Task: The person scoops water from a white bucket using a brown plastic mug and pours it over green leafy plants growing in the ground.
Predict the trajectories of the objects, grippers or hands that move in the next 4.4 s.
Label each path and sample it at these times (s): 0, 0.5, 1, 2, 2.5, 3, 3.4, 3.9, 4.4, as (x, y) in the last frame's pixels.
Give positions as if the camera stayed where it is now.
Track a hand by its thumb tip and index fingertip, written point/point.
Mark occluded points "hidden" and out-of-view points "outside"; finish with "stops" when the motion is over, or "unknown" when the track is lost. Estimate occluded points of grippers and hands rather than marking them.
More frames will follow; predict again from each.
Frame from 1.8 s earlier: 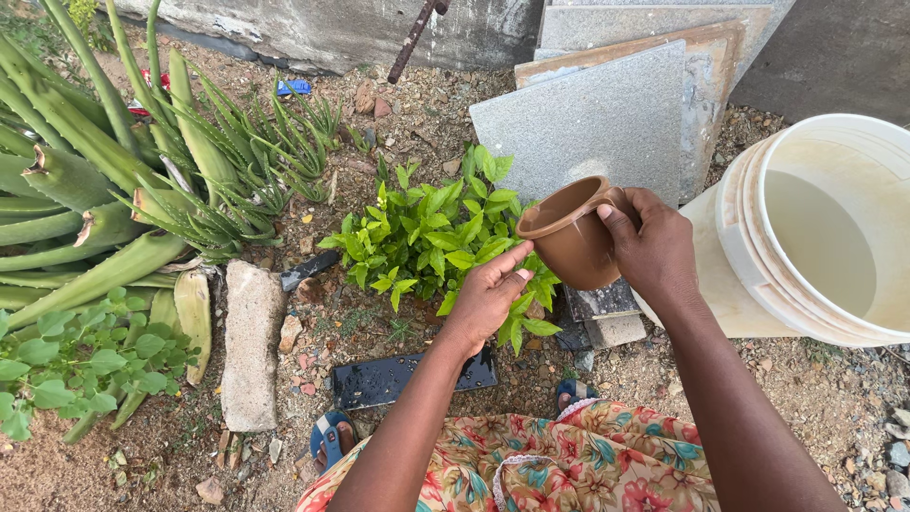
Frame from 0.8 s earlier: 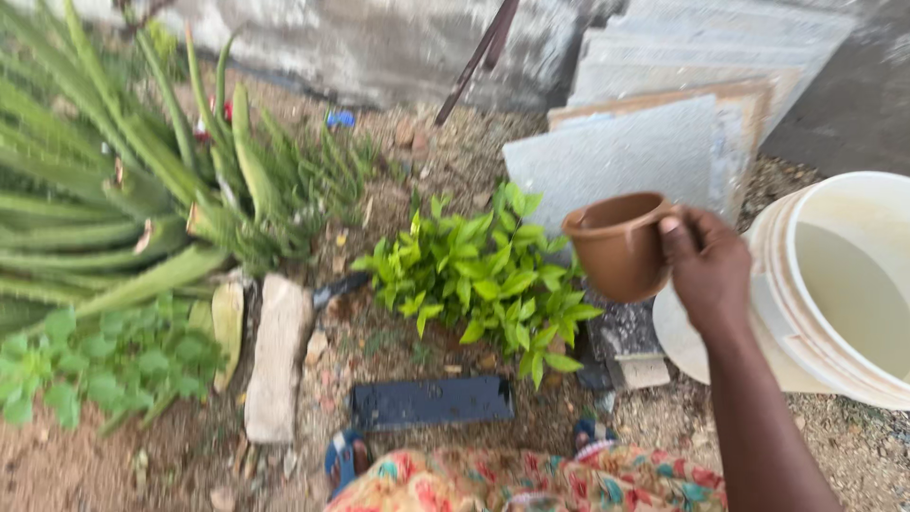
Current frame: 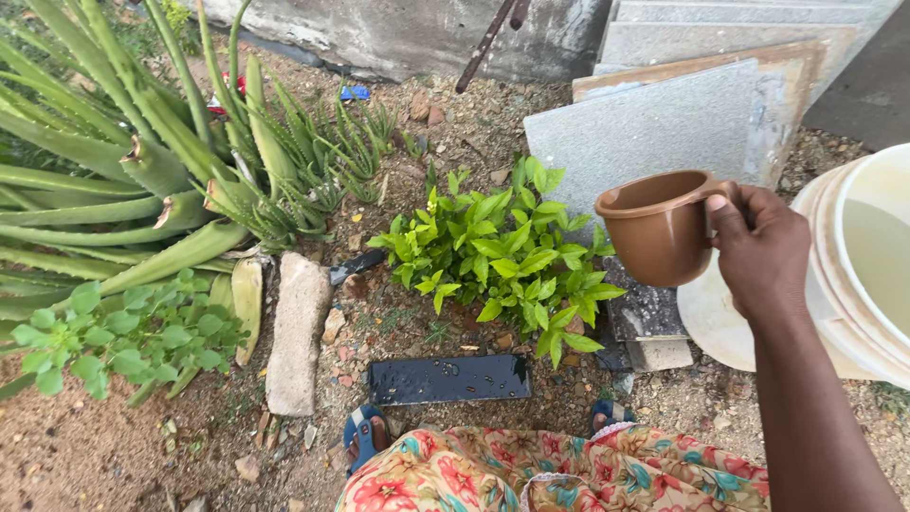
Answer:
brown plastic mug: (658, 228) (645, 227) (651, 228) (630, 235) (626, 234) (624, 235) (622, 233) (616, 236) (612, 236)
left hand: (611, 391)/(631, 369) (509, 266)/(514, 250) (512, 264)/(517, 255) (512, 286)/(511, 272) (515, 286)/(514, 271) stops
right hand: (712, 199)/(713, 194) (692, 204)/(699, 192) (685, 204)/(700, 192) (657, 212)/(669, 198) (653, 212)/(666, 196) (651, 212)/(665, 196) (648, 212)/(662, 195) (640, 215)/(656, 196) (635, 215)/(650, 197)

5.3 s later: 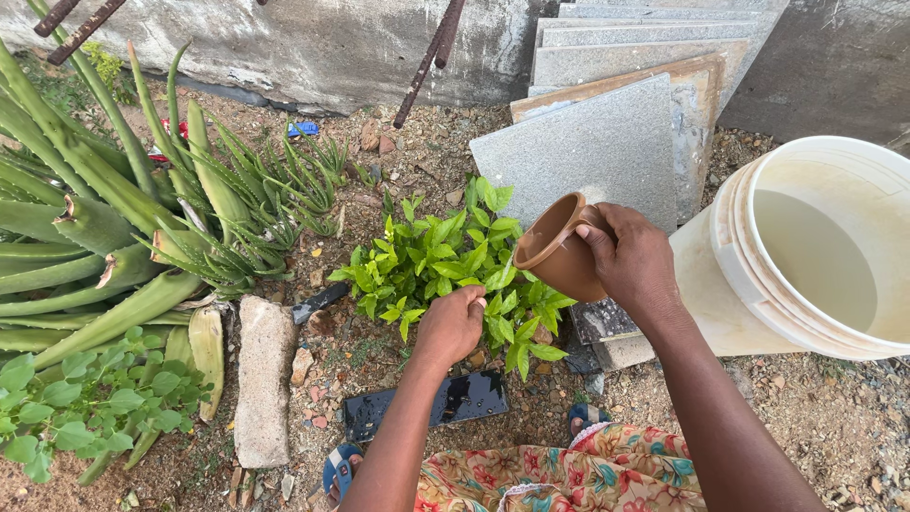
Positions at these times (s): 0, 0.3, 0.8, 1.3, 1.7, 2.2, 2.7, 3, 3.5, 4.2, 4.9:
brown plastic mug: (563, 247) (566, 245) (571, 242) (605, 240) (770, 214) (823, 285) (768, 257) (764, 262) (863, 237) (684, 212) (597, 232)
left hand: (481, 304)/(482, 291) (481, 303)/(482, 291) (481, 303)/(482, 291) (480, 304)/(483, 290) (476, 308)/(478, 294) (472, 321)/(469, 310) (463, 335)/(459, 320) (461, 343)/(456, 326) (471, 326)/(468, 312) (624, 365)/(595, 310) (547, 304)/(538, 249)
right hand: (581, 226)/(594, 206) (582, 225)/(594, 206) (590, 222)/(606, 201) (627, 219)/(641, 197) (861, 198)/(852, 190) (859, 256)/(866, 254) (791, 245)/(798, 242) (813, 238)/(808, 239) outside/(902, 234) (767, 197)/(755, 194) (641, 209)/(647, 212)

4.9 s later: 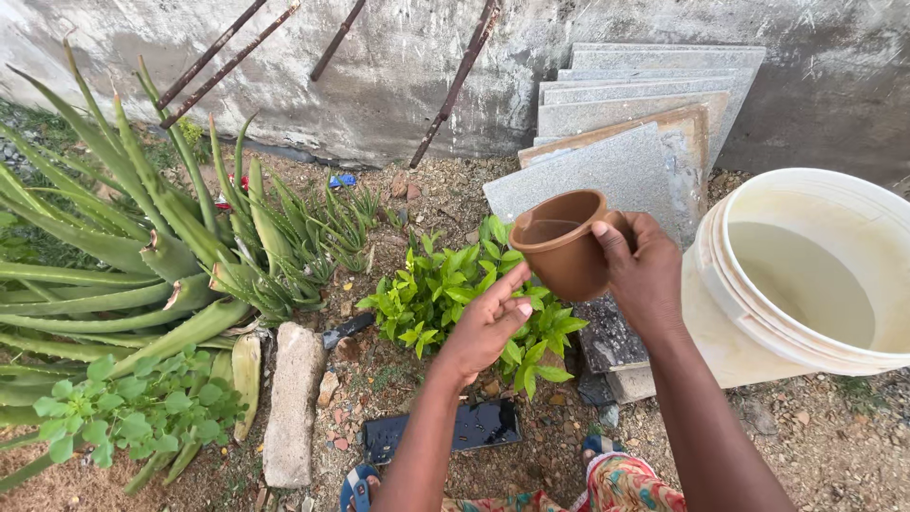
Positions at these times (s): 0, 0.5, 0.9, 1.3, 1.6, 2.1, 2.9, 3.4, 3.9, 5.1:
brown plastic mug: (566, 245) (557, 245) (554, 245) (555, 246) (559, 250) (558, 251) (558, 252) (558, 253) (557, 253) (583, 251)
left hand: (528, 309)/(523, 263) (530, 308)/(526, 269) (526, 307)/(522, 270) (531, 307)/(526, 269) (531, 308)/(527, 269) (534, 308)/(528, 268) (536, 310)/(529, 270) (535, 308)/(528, 269) (536, 309)/(528, 269) (512, 301)/(509, 277)
right hand: (599, 224)/(608, 228) (580, 226)/(596, 224) (576, 226)/(593, 225) (580, 226)/(593, 228) stops

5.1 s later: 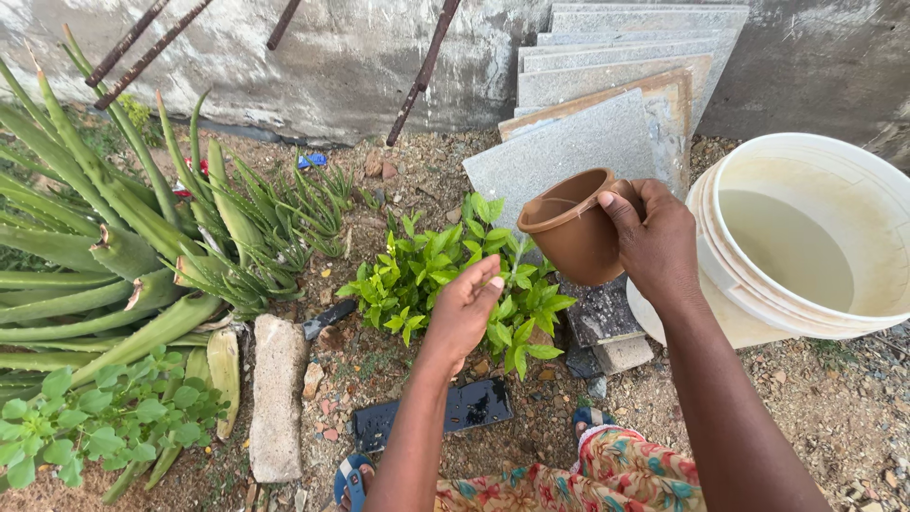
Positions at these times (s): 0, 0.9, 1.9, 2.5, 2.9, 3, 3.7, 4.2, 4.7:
brown plastic mug: (574, 226) (605, 205) (601, 211) (570, 216) (560, 217) (557, 219) (538, 230) (539, 229) (545, 225)
left hand: (501, 282)/(497, 256) (496, 330)/(496, 313) (460, 338)/(453, 316) stops
right hand: (605, 194)/(618, 194) (637, 171)/(652, 176) (633, 175)/(648, 180) (599, 181)/(614, 183) (589, 185)/(604, 185) (584, 187)/(600, 188) (560, 199)/(580, 195) (558, 198)/(580, 197) (566, 194)/(588, 192)

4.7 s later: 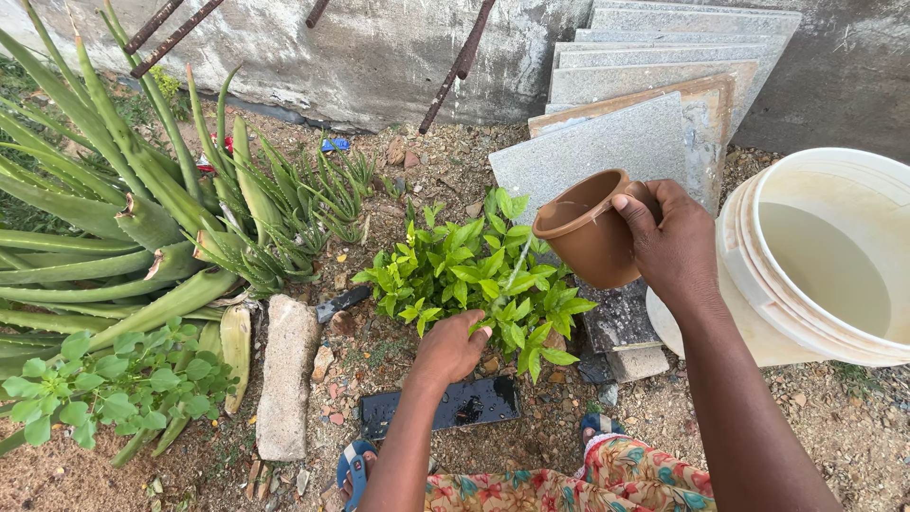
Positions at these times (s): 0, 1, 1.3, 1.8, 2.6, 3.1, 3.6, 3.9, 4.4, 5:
brown plastic mug: (590, 228) (599, 226) (605, 225) (621, 225) (622, 226) (619, 228) (618, 228) (617, 228) (610, 227) (582, 224)
right hand: (617, 198)/(637, 197) (626, 197)/(645, 198) (636, 195)/(652, 197) (654, 194)/(671, 197) (653, 195)/(671, 198) (649, 195)/(668, 198) (647, 194)/(667, 197) (646, 194)/(666, 197) (637, 193)/(659, 193) (606, 191)/(627, 189)

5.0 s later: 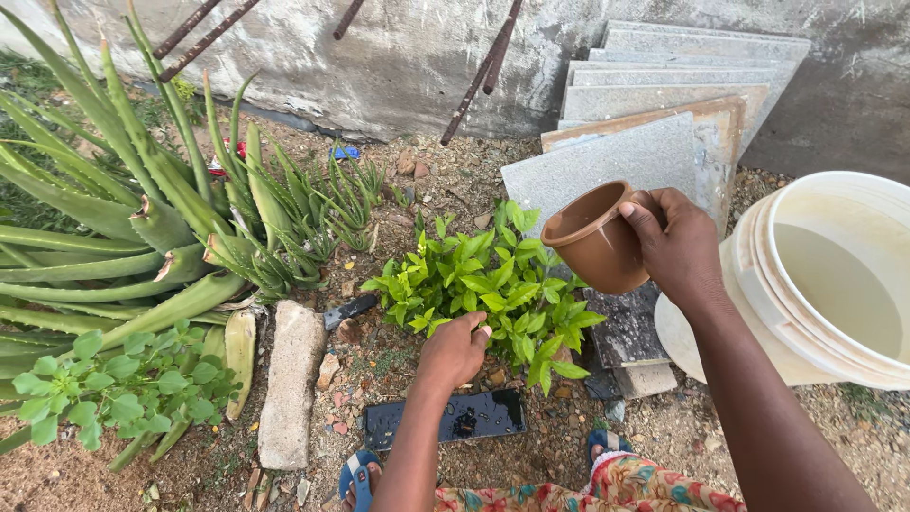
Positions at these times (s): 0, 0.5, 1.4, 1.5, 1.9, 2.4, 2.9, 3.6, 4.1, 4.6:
brown plastic mug: (599, 238) (583, 221) (600, 224) (601, 227) (594, 237) (580, 249) stops
left hand: (486, 332)/(481, 315) (478, 341)/(475, 325) (570, 386)/(566, 369) (566, 377)/(562, 361) (563, 332)/(553, 300) (606, 337)/(554, 280) (619, 334)/(565, 281) (620, 336)/(572, 283) stops
right hand: (624, 206)/(643, 205) (605, 189)/(622, 188) (628, 189)/(637, 191) (629, 191)/(638, 193) (616, 203)/(625, 204) (605, 215)/(611, 212) (620, 207)/(621, 205) (617, 206)/(621, 212) stops

